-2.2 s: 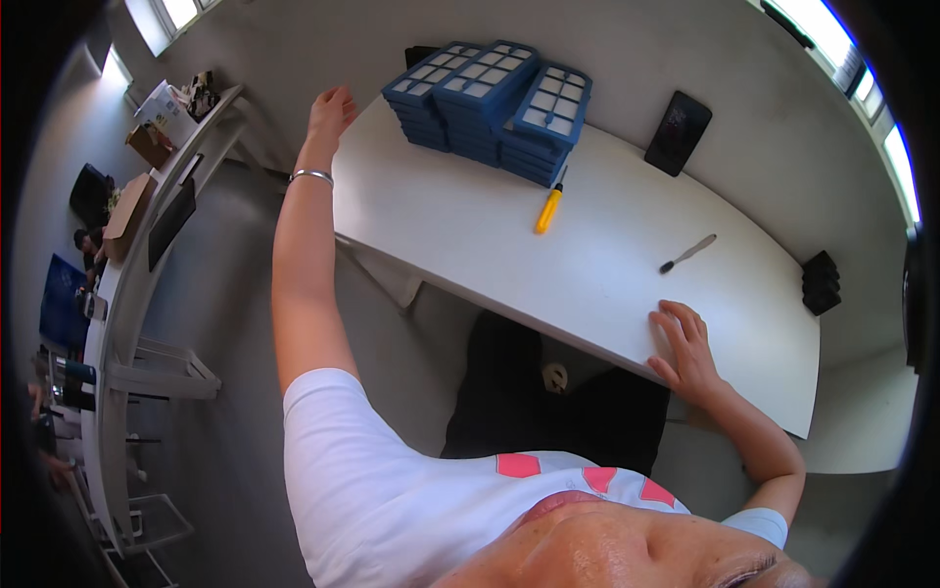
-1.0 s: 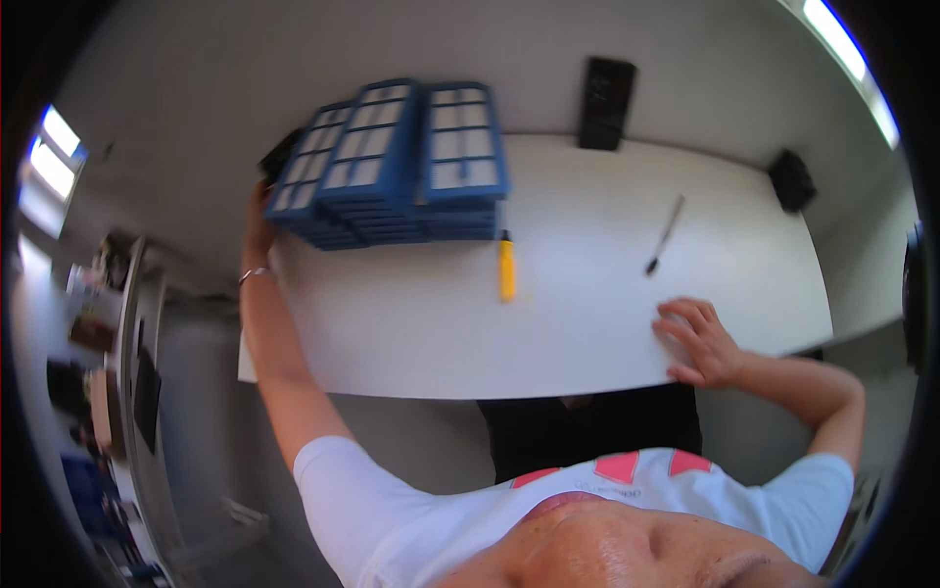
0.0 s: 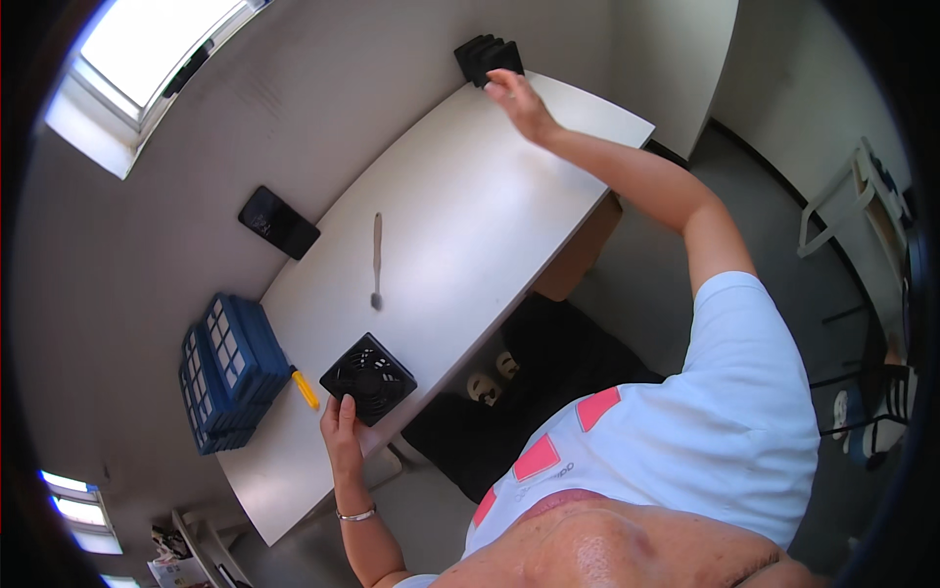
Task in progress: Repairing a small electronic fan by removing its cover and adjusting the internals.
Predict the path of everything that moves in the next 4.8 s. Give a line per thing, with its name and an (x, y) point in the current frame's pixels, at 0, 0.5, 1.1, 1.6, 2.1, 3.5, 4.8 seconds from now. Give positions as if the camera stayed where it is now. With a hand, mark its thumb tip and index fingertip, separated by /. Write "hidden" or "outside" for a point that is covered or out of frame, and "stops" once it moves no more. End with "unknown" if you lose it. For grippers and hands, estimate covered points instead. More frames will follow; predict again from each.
black square cooling fan: (369, 381) (362, 385) (365, 379) (365, 382) (369, 376) (383, 353) (534, 432)
black plastic fan grille cover: (369, 378) (360, 394) (362, 394) (362, 396) (370, 387) (378, 345) (524, 437)
left hand: (340, 395)/(352, 390) (337, 407)/(352, 414) (339, 406)/(351, 401) (338, 408)/(349, 403) (349, 399)/(357, 405) (399, 375)/(343, 351) (556, 444)/(500, 406)
right hand: (487, 86)/(491, 75) (520, 36)/(506, 53) (514, 33)/(511, 44) (513, 34)/(509, 49) (549, 30)/(525, 48) (378, 310)/(363, 295) (561, 460)/(502, 403)

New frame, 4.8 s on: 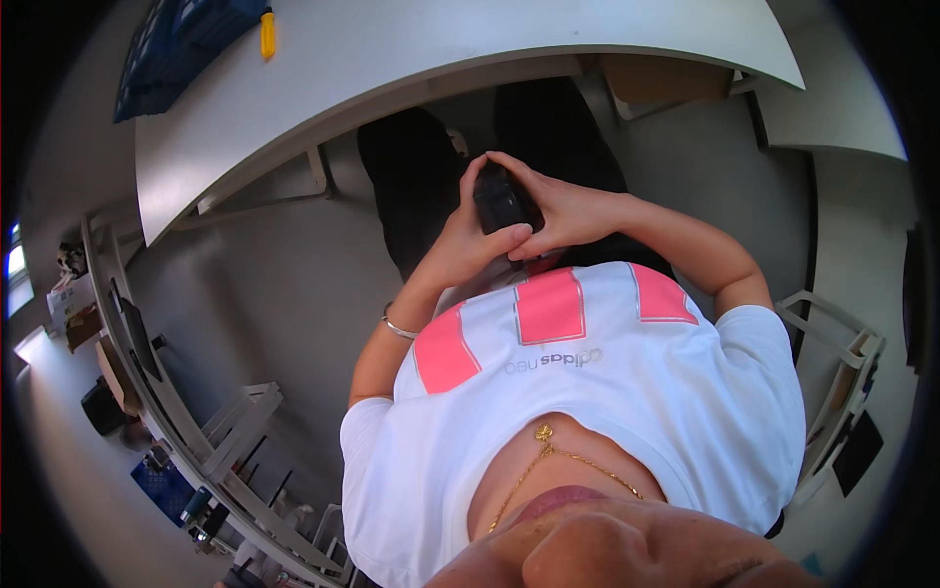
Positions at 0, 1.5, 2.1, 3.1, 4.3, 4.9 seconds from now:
black square cooling fan: (511, 201) (524, 209) (530, 221) (529, 209) (529, 233) (522, 225)
black plastic fan grille cover: (492, 203) (505, 209) (510, 222) (508, 208) (505, 236) (500, 231)
left hand: (526, 233)/(483, 155) (541, 241)/(499, 152) (548, 260)/(521, 172) (537, 267)/(489, 150) (540, 280)/(510, 178) (539, 277)/(510, 173)
right hand: (519, 255)/(490, 150) (527, 252)/(508, 150) (537, 270)/(504, 172) (514, 208)/(502, 166) (525, 267)/(507, 192) (520, 258)/(503, 185)

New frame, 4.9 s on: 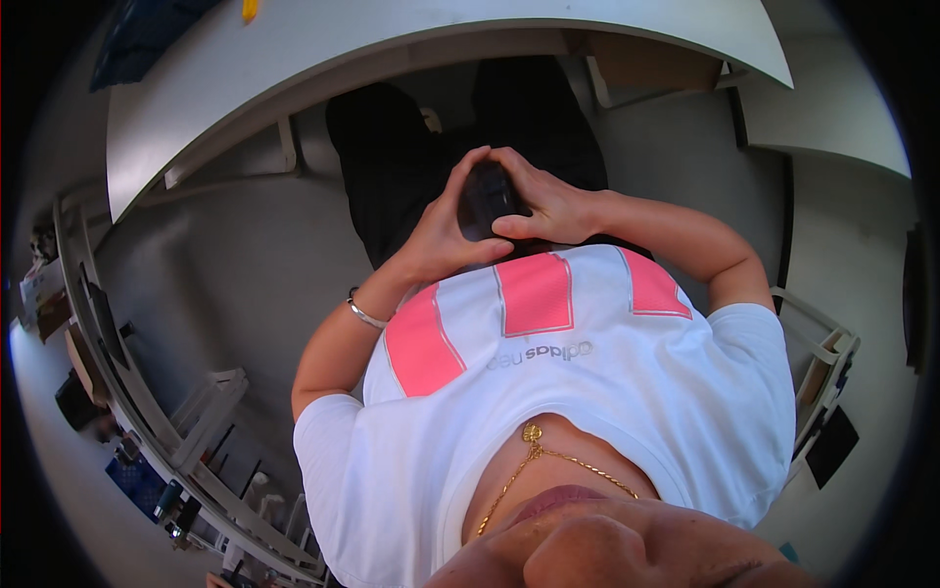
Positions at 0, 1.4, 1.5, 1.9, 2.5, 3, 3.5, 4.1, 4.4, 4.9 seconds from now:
black square cooling fan: (498, 198) (521, 201) (516, 204) (526, 156) (550, 108) outside outside outside outside outside
black plastic fan grille cover: (474, 204) (469, 213) (470, 211) (446, 185) (319, 138) (228, 75) (228, 66) (211, 60) stops
yellow-handled screwdriver: (250, 7) (250, 7) (250, 7) (250, 7) (250, 7) (250, 7) (250, 7) outside outside outside
left hand: (513, 252)/(487, 146) (493, 255)/(485, 156) (488, 253)/(483, 157) (416, 194)/(452, 142) (274, 145)/(334, 90) (197, 90)/(204, 75) (240, 26)/(223, 18) outside unknown
right hand: (495, 231)/(480, 159) (512, 223)/(485, 158) (516, 213)/(484, 158) (546, 124)/(490, 135) (593, 57)/(494, 78) outside outside outside outside outside

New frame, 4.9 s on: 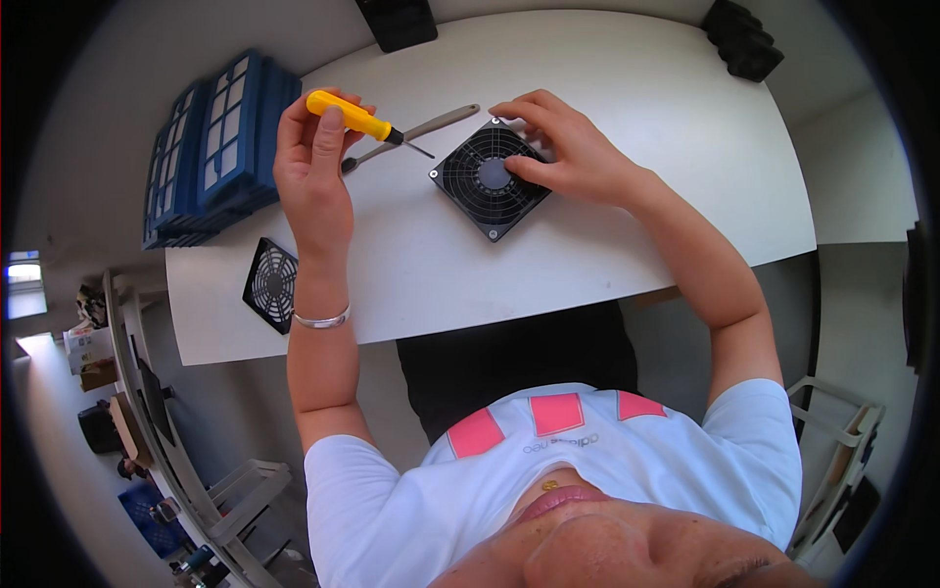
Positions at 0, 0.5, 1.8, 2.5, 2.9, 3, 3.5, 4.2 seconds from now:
black square cooling fan: (493, 176) (496, 178) (493, 185) (482, 175) (512, 185) (512, 187) (484, 199) (481, 193)
yellow-handled screwdriver: (366, 123) (374, 132) (407, 141) (399, 114) (409, 146) (412, 146) (392, 143) (402, 148)
left hand: (327, 111)/(335, 92) (358, 119)/(352, 91) (419, 135)/(411, 92) (424, 102)/(426, 71) (393, 123)/(417, 82) (399, 118)/(414, 78) (407, 108)/(391, 82) (418, 125)/(417, 83)
right hand: (515, 164)/(491, 111) (509, 166)/(494, 115) (501, 176)/(491, 129) (464, 187)/(450, 152) (536, 231)/(466, 160) (542, 241)/(466, 165) (482, 267)/(449, 164) (460, 258)/(456, 154)

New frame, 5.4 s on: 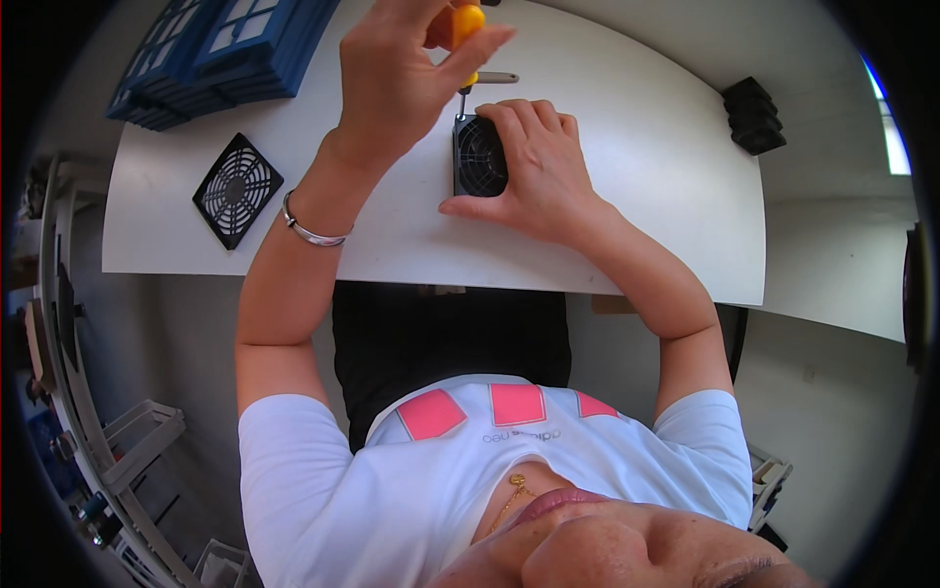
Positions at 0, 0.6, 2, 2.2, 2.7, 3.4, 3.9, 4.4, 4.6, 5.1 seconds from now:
yellow-handled screwdriver: (467, 54) (480, 57) (474, 54) (488, 60) (488, 58) (470, 83) (479, 87) (494, 81) (495, 83) (475, 73)
left hand: (503, 32)/(481, 0) (512, 64)/(506, 21) (520, 62)/(507, 14) (533, 63)/(523, 27) (523, 55)/(520, 16) (503, 43)/(487, 28) (506, 61)/(499, 37) (506, 56)/(520, 29) (515, 62)/(520, 30) (493, 51)/(504, 14)
right hand: (450, 209)/(489, 112) (451, 208)/(486, 108) (470, 217)/(487, 110) (469, 215)/(488, 109) (468, 202)/(497, 101) (505, 214)/(479, 102) (490, 184)/(478, 107) (486, 165)/(497, 96) (487, 162)/(501, 97) (502, 186)/(508, 93)

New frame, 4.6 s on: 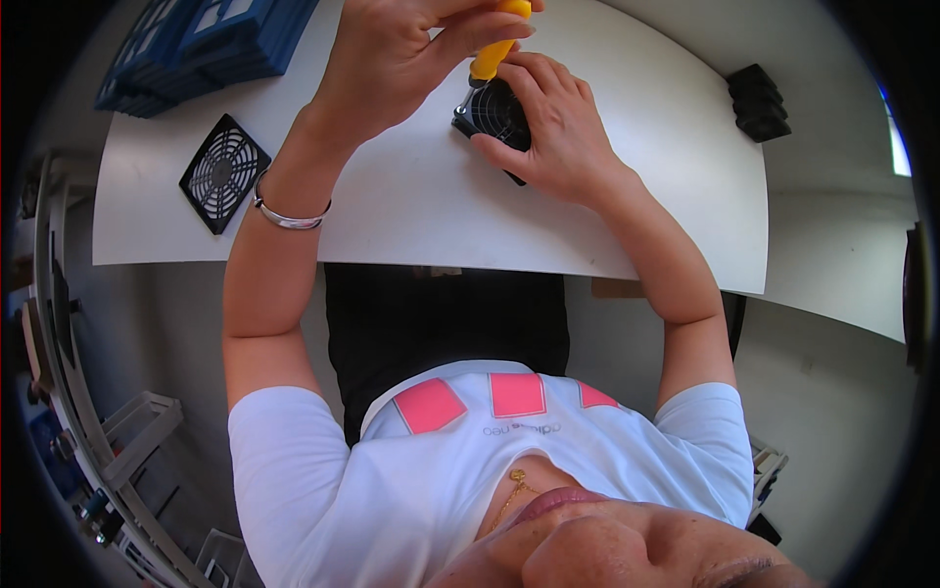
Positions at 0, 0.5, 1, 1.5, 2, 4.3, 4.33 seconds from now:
black square cooling fan: (508, 122) (510, 123) (514, 140) (501, 128) stops
yellow-handled screwdriver: (492, 53) (470, 43) (485, 56) (474, 25) (483, 36) (456, 22) (464, 20)
left hand: (514, 30)/outside (490, 20)/outside (498, 46)/(522, 15) (512, 23)/outside (512, 19)/outside (493, 10)/outside (498, 12)/outside
right hand: (483, 139)/(498, 72) (499, 164)/(505, 67) (522, 193)/(501, 89) (485, 182)/(511, 81) (490, 178)/(508, 81) (482, 181)/(512, 87) (482, 181)/(512, 87)

